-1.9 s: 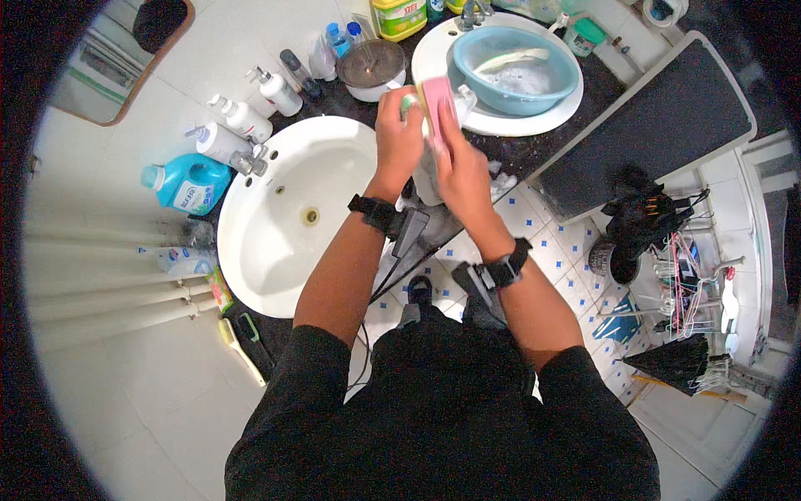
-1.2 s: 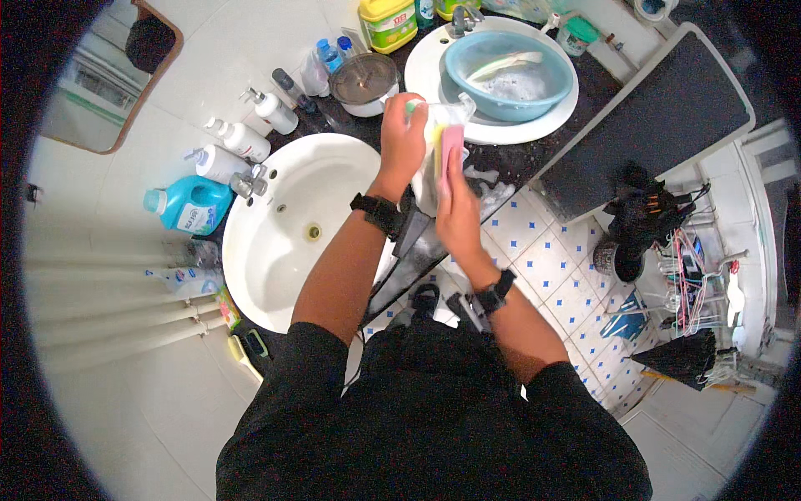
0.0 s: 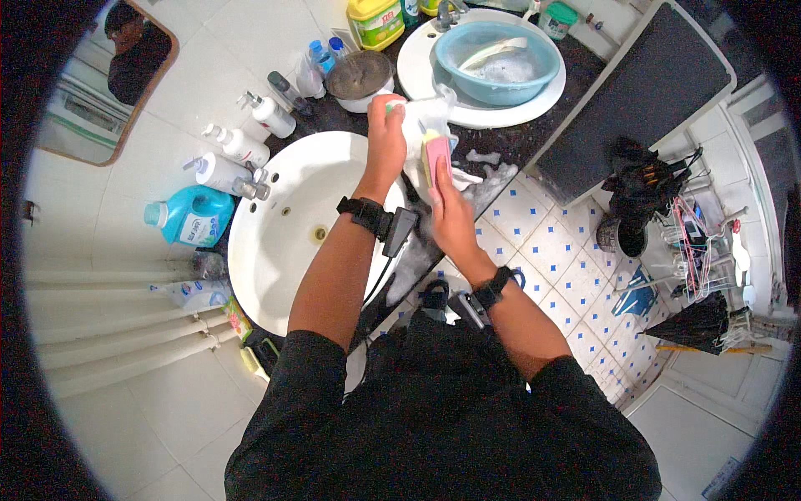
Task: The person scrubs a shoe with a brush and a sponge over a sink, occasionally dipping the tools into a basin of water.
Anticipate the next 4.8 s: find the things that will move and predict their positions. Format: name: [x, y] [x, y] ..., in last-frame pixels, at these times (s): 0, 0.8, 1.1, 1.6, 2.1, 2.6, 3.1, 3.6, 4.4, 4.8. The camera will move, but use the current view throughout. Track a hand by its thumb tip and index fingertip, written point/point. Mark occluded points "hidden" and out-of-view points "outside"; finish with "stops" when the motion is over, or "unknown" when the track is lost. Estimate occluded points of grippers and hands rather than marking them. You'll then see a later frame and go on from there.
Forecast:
white soapy shoe: [422, 140] [438, 140] [439, 144] [442, 145] [449, 149] [461, 147] [442, 152] [448, 153] stops
pink scrub brush with yellow bristles: [436, 159] [458, 157] [458, 137] [461, 159] [470, 119] [483, 104] [458, 126] [456, 103] [462, 111] [460, 99]
left hand: [400, 109]/[401, 102] [433, 107]/[437, 100] [434, 107]/[439, 101] [435, 108]/[439, 101] [439, 102]/[447, 98] [449, 100]/[452, 92] [443, 104]/[433, 94] [442, 109]/[433, 96] [440, 118]/[434, 103] [444, 114]/[438, 100]
right hand: [434, 192]/[442, 156] [451, 185]/[467, 149] [452, 172]/[465, 136] [453, 182]/[468, 146] [466, 154]/[478, 114] [478, 136]/[491, 97] [462, 154]/[475, 111] [455, 137]/[462, 96] [465, 142]/[474, 103] [461, 140]/[470, 101]

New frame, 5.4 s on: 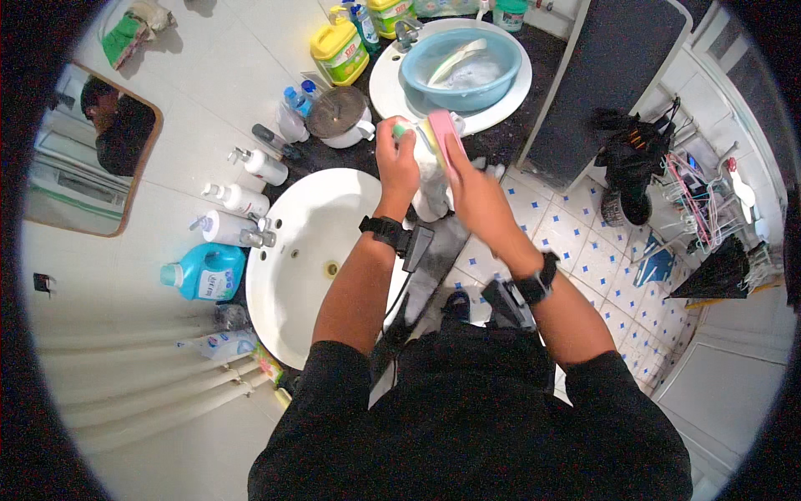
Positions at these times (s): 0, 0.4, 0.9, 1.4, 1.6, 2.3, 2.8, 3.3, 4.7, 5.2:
white soapy shoe: [431, 170] [430, 177] [435, 180] [431, 177] [424, 177] [411, 186] [432, 166] [435, 164] [426, 173] [420, 177]
pink scrub brush with yellow bristles: [443, 137] [428, 110] [436, 111] [437, 121] [438, 161] [405, 132] [477, 152] [486, 156] [469, 156] [453, 165]
left hand: [411, 134]/[406, 122] [410, 135]/[407, 123] [415, 135]/[412, 125] [408, 136]/[406, 125] [399, 138]/[398, 127] [384, 134]/[384, 136] [404, 123]/[404, 124] [425, 122]/[409, 121] [416, 146]/[400, 129] [413, 147]/[396, 137]
right hand: [449, 175]/[450, 136] [436, 151]/[439, 111] [440, 152]/[444, 114] [441, 164]/[446, 122] [441, 200]/[446, 163] [417, 174]/[417, 135] [483, 188]/[490, 148] [495, 188]/[500, 153] [478, 190]/[483, 154] [462, 199]/[468, 160]

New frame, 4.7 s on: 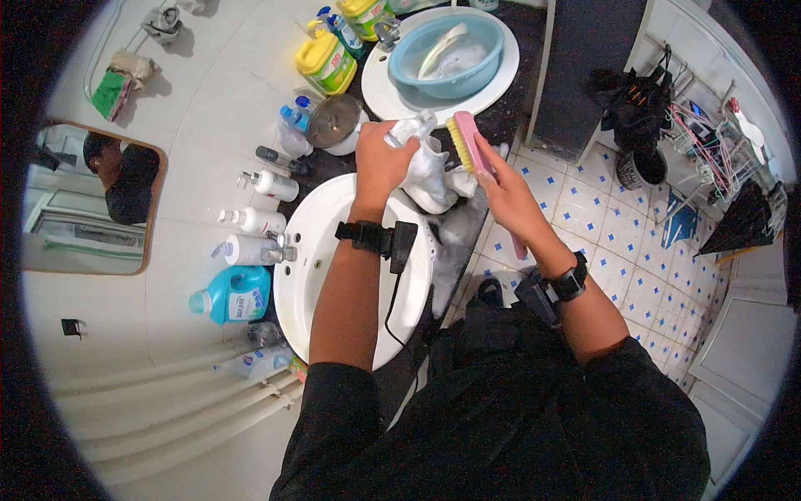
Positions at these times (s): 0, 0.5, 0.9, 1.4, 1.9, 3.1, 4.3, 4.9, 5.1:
pink scrub brush with yellow bristles: [464, 140] [449, 152] [444, 140] [444, 145] [443, 134] [446, 154] [448, 152] [432, 109] [440, 152]
left hand: [412, 141]/[393, 127] [409, 142]/[391, 135] [377, 138]/[375, 140] [392, 137]/[382, 135] [425, 142]/[402, 121] [408, 111]/[413, 111] [412, 109]/[417, 111] [407, 110]/[413, 115] [399, 119]/[407, 121]
right hand: [479, 172]/[478, 136] [465, 184]/[464, 144] [462, 175]/[461, 132] [461, 179]/[459, 141] [460, 171]/[461, 128] [452, 182]/[454, 145] [452, 179]/[458, 143] [444, 156]/[446, 119] [448, 187]/[452, 150]

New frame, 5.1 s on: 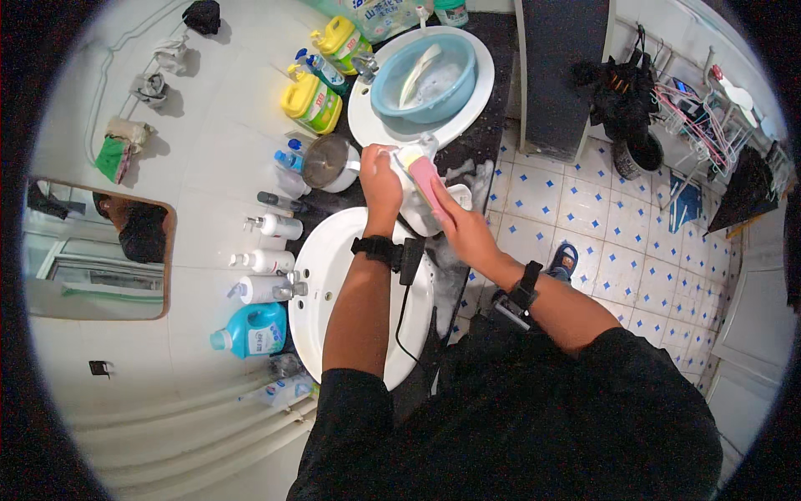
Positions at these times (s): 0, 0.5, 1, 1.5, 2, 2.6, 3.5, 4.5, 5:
pink scrub brush with yellow bristles: [424, 180] [421, 173] [422, 148] [414, 146] [409, 177] [456, 189] [421, 148] [407, 154] [407, 163]
right hand: [436, 212]/[435, 176] [434, 205]/[432, 169] [435, 183]/[433, 144] [427, 179]/[426, 143] [424, 208]/[418, 172] [466, 215]/[468, 185] [437, 180]/[434, 143] [425, 189]/[421, 151] [422, 196]/[420, 155]

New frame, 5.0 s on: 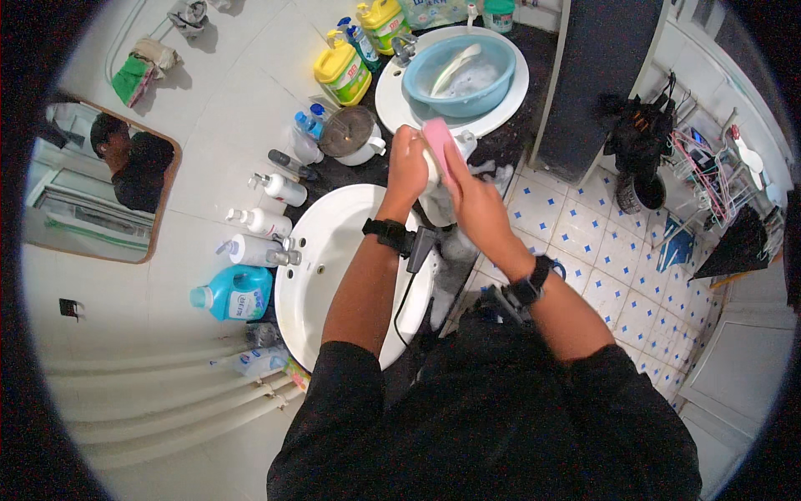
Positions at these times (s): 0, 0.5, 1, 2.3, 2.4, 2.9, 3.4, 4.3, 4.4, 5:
white soapy shoe: [436, 188] [436, 177] [444, 179] [459, 170] [459, 170] [458, 170] [466, 168] [457, 164] [456, 169] [454, 172]
pink scrub brush with yellow bristles: [439, 147] [447, 163] [450, 137] [481, 139] [481, 147] [474, 131] [481, 123] [473, 152] [470, 129] [472, 164]
left hand: [416, 135]/[419, 137] [416, 132]/[420, 132] [429, 126]/[432, 129] [449, 119]/[451, 121] [449, 119]/[451, 121] [453, 114]/[455, 118] [457, 115]/[459, 118] [445, 120]/[450, 124] [442, 122]/[448, 124] [438, 130]/[443, 132]
right hand: [447, 182]/[454, 142] [450, 196]/[455, 158] [456, 172]/[463, 134] [482, 169]/[491, 137] [482, 174]/[492, 142] [479, 162]/[489, 128] [481, 160]/[495, 125] [470, 185]/[486, 151] [470, 162]/[483, 125] [472, 188]/[483, 152]

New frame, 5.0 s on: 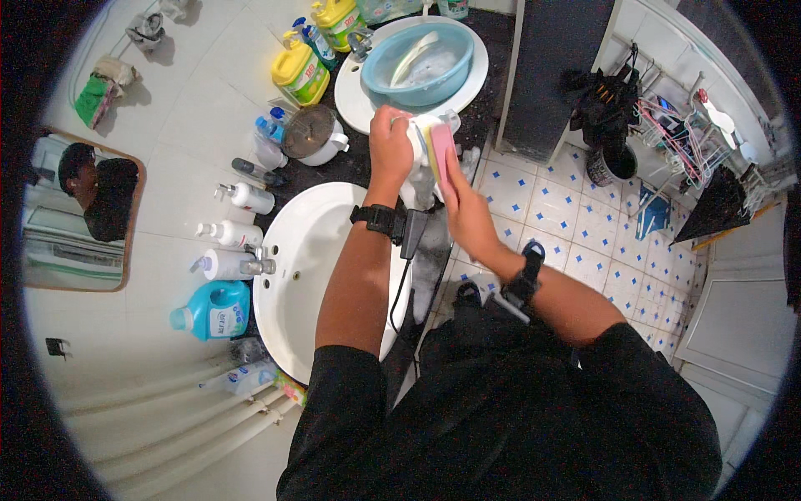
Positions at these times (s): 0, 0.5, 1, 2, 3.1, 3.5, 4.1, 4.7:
pink scrub brush with yellow bristles: [441, 150] [432, 130] [425, 121] [434, 155] [440, 108] [434, 106] [430, 160] [417, 138]
left hand: [403, 119]/[408, 121] [407, 121]/[410, 120] [404, 118]/[401, 116] [400, 119]/[394, 116] [416, 112]/[413, 111] [414, 112]/[411, 112] [392, 118]/[388, 118] [384, 121]/[382, 121]
right hand: [442, 174]/[451, 137] [440, 165]/[444, 125] [437, 157]/[440, 118] [440, 188]/[444, 147] [446, 151]/[454, 110] [443, 148]/[449, 109] [433, 187]/[440, 150] [420, 176]/[429, 136]

